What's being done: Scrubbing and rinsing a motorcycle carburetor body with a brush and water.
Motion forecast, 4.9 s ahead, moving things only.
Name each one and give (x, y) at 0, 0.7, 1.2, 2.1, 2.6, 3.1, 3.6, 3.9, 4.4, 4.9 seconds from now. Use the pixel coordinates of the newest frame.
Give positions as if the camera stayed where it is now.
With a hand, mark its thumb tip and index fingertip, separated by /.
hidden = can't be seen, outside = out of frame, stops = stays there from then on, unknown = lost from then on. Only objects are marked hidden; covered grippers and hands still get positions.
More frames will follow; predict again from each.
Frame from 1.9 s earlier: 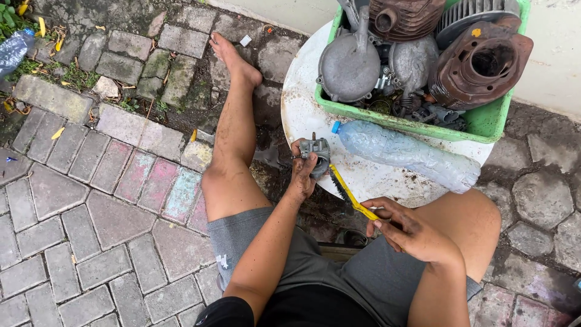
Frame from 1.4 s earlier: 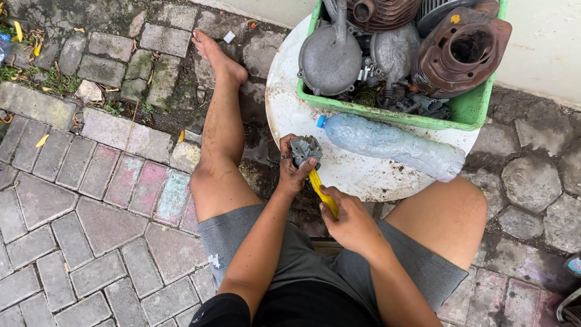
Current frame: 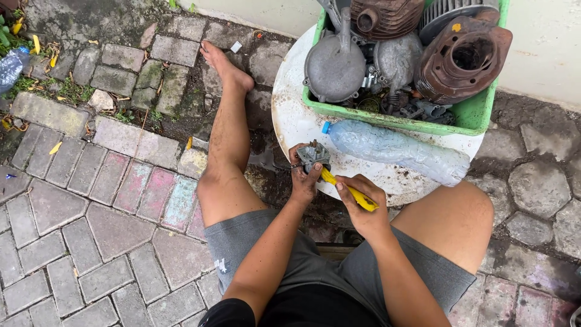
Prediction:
yellow-handled scrub brush: (348, 189) (349, 183) (331, 186) (350, 183) (343, 188) (356, 182) (349, 186) (347, 184) (346, 182) (376, 182)
left hand: (319, 161)/(306, 144) (308, 158)/(297, 140) (313, 166)/(303, 152) (310, 157)/(308, 147) (305, 154)/(303, 147) (308, 156)/(306, 148) (315, 160)/(312, 149) (314, 161)/(311, 150) (305, 157)/(303, 149) (288, 151)/(297, 149)
right hand: (339, 185)/(334, 178) (349, 176)/(339, 165) (322, 185)/(320, 181) (349, 178)/(345, 176) (337, 189)/(333, 180) (352, 183)/(347, 181) (332, 190)/(334, 181) (337, 180)/(335, 173) (338, 179)/(335, 177) (390, 172)/(371, 168)

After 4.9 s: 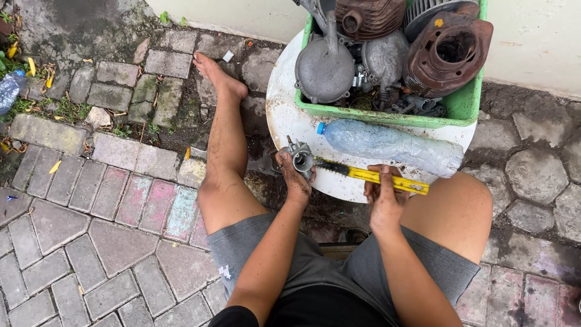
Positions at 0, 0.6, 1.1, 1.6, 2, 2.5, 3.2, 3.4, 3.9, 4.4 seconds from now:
gray metal carburetor body: (300, 157) (307, 170) (300, 169) (293, 165) (298, 164) (312, 161) (313, 161) (316, 168) (322, 174) (325, 179)
yellow-handled scrub brush: (372, 177) (328, 173) (324, 156) (318, 154) stops
crumpled plastic water bottle with blue cap: (391, 146) (391, 146) (391, 146) (391, 146) (421, 152) (435, 152) (437, 152) (447, 157) (450, 153) (433, 129)
left hand: (286, 154)/(295, 152) (290, 166)/(291, 159) (287, 164)/(289, 157) (280, 160)/(281, 154) (285, 161)/(284, 154) (304, 158)/(301, 152) (305, 157)/(303, 152) (310, 162)/(304, 153) (321, 177)/(315, 161) (315, 182)/(320, 161)
right hand: (386, 167)/(367, 165) (349, 216)/(331, 171) (358, 176)/(373, 167) (368, 138)/(373, 156) (390, 146)/(388, 147) (409, 154)/(403, 149) (389, 161)/(411, 168) (403, 155)/(425, 163) (403, 152)/(437, 145) (370, 147)/(402, 126)

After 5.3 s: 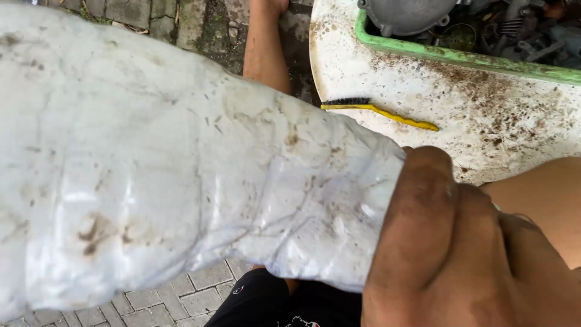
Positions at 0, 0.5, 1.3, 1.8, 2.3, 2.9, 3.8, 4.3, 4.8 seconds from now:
gray metal carburetor body: (363, 177) (357, 189) (377, 161) (377, 161) (376, 160) (376, 159) (378, 162) (379, 162) (375, 159)
crumpled plastic water bottle with blue cap: (209, 168) (262, 70) outside outside outside outside outside outside outside
left hand: (315, 159)/(321, 128) (350, 158)/(362, 132) (364, 161)/(376, 135) (363, 159)/(377, 134) (361, 159)/(380, 134) (356, 159)/(375, 133) (364, 161)/(380, 136) (366, 162)/(379, 135) (354, 159)/(373, 133)
right hand: (361, 197)/(401, 114) (369, 168)/(422, 83) (510, 119)/(573, 93) (500, 106)/(544, 82) (488, 104)/(539, 76) (493, 106)/(548, 82) (521, 113)/(572, 95) (527, 117)/outside outside

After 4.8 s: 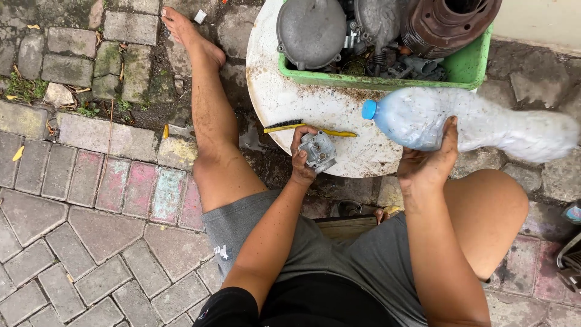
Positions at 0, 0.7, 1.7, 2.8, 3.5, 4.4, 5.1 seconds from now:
gray metal carburetor body: (319, 151) (312, 159) (307, 148) (311, 143) (308, 141) (316, 144) (317, 145)
yellow-handled scrub brush: (309, 128) (309, 128) (368, 157) (332, 146) (322, 131) (324, 135) (333, 148)
crumpled plastic water bottle with blue cap: (472, 124) (387, 113) stops
left hand: (302, 152)/(313, 133) (300, 155)/(309, 141) (291, 150)/(301, 126) (303, 136)/(310, 133) (302, 137)/(309, 125) (308, 138)/(310, 119) (314, 131)/(311, 119)
right hand: (458, 117)/(442, 109) (351, 123)/(352, 135) (393, 174)/(389, 172) (328, 164)/(326, 155) (321, 158)/(321, 150) (324, 162)/(325, 154) (329, 171)/(329, 162)

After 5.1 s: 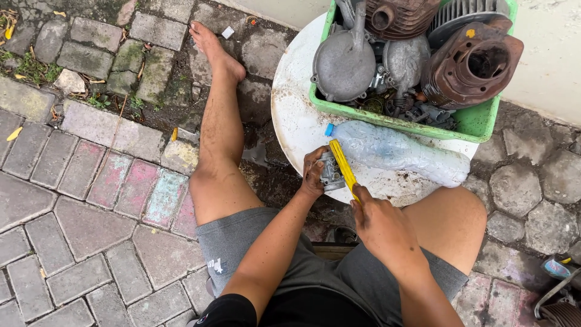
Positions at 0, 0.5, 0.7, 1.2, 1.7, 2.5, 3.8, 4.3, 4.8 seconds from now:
gray metal carburetor body: (330, 171) (326, 171) (331, 173) (325, 171) (318, 163) (322, 158) (327, 165) (330, 168) (330, 169)
yellow-handled scrub brush: (348, 175) (339, 164) (342, 161) (339, 171) (347, 170) (356, 169) (371, 164) (369, 172) (384, 168)
left hand: (329, 157)/(328, 146) (320, 159)/(327, 144) (329, 159)/(333, 149) (317, 162)/(323, 149) (290, 151)/(314, 147) (315, 162)/(332, 151) (317, 158)/(333, 161) (322, 165)/(341, 165) (330, 164)/(350, 160)
right hand: (354, 199)/(352, 190) (348, 190)/(347, 181) (350, 195)/(350, 186) (347, 198)/(345, 189) (355, 194)/(350, 176) (360, 193)/(359, 176) (391, 179)/(383, 170) (384, 177)/(385, 176) (390, 176)/(391, 177)

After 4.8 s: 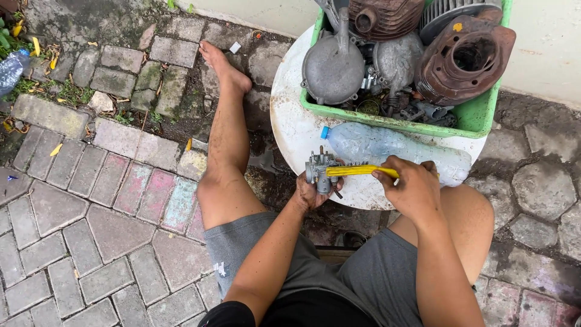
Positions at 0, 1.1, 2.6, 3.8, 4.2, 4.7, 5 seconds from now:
gray metal carburetor body: (320, 171) (255, 145) (230, 151) (308, 160) (338, 171) (330, 172) (331, 172)
yellow-handled scrub brush: (369, 170) (313, 188) (273, 113) (362, 199) (372, 179) (358, 160) (359, 165)
left hand: (320, 166)/(340, 162) (246, 149)/(266, 133) (221, 153)/(237, 132) (308, 157)/(315, 140) (339, 160)/(349, 153) (347, 163)/(358, 161) (349, 165)/(365, 166)
right hand: (375, 177)/(377, 178) (309, 219)/(316, 199) (278, 134)/(284, 124) (375, 230)/(366, 205) (386, 208)/(379, 186) (395, 185)/(367, 167) (379, 191)/(364, 178)

